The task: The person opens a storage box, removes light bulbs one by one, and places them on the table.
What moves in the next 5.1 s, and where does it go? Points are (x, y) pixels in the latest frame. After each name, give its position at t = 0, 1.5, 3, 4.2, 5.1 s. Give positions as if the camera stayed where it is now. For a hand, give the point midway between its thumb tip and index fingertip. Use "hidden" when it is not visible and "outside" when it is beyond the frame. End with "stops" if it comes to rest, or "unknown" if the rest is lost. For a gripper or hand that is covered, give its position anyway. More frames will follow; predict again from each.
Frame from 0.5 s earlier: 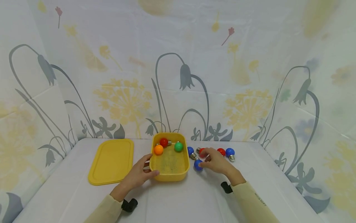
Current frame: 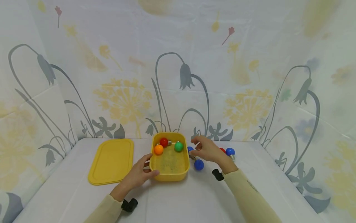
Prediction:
orange light bulb: (159, 149) (159, 149) (158, 149) (165, 143) (195, 147)
right hand: (191, 148) (158, 146) (160, 150) (166, 143) (196, 149)

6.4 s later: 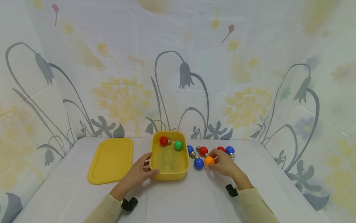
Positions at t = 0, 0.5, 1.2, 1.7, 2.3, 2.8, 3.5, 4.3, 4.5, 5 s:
right hand: (210, 161) (210, 163) (209, 163) (210, 161) (211, 156) (199, 150) (179, 143) (171, 138) (170, 138) (165, 140)

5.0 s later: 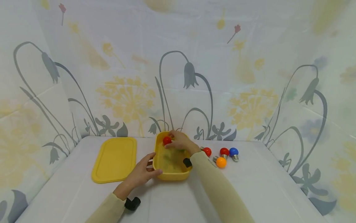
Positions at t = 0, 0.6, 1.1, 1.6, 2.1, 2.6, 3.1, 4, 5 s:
red light bulb: (167, 141) (167, 141) (164, 147) (163, 150) (163, 149) (163, 144) (165, 139) (189, 143) (221, 154)
right hand: (168, 140) (166, 141) (164, 147) (163, 148) (163, 148) (163, 144) (165, 139) (189, 143) (222, 154)

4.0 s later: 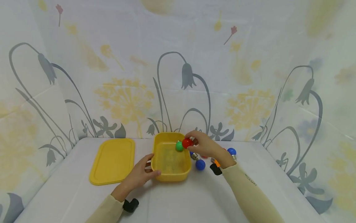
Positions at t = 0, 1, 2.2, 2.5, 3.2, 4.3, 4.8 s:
red light bulb: (187, 143) (220, 154) (231, 163) stops
right hand: (187, 144) (220, 155) (230, 162) (230, 162) (229, 163) (231, 163) (232, 160)

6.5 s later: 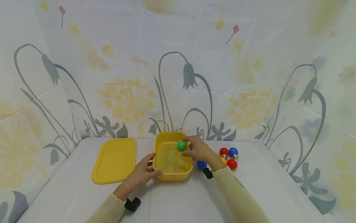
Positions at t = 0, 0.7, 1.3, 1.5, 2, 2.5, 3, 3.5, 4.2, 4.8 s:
right hand: (184, 147) (178, 147) (175, 148) (176, 148) (175, 147) (177, 147) (177, 148) (176, 149) (176, 149) (178, 146)

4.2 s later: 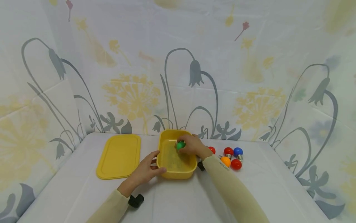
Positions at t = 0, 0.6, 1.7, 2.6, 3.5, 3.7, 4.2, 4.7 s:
green light bulb: (181, 145) (183, 143) (217, 150) (238, 155) (249, 160) (251, 161) (251, 164) (250, 165)
right hand: (180, 147) (182, 144) (215, 151) (237, 154) (248, 158) (250, 159) (250, 163) (250, 163)

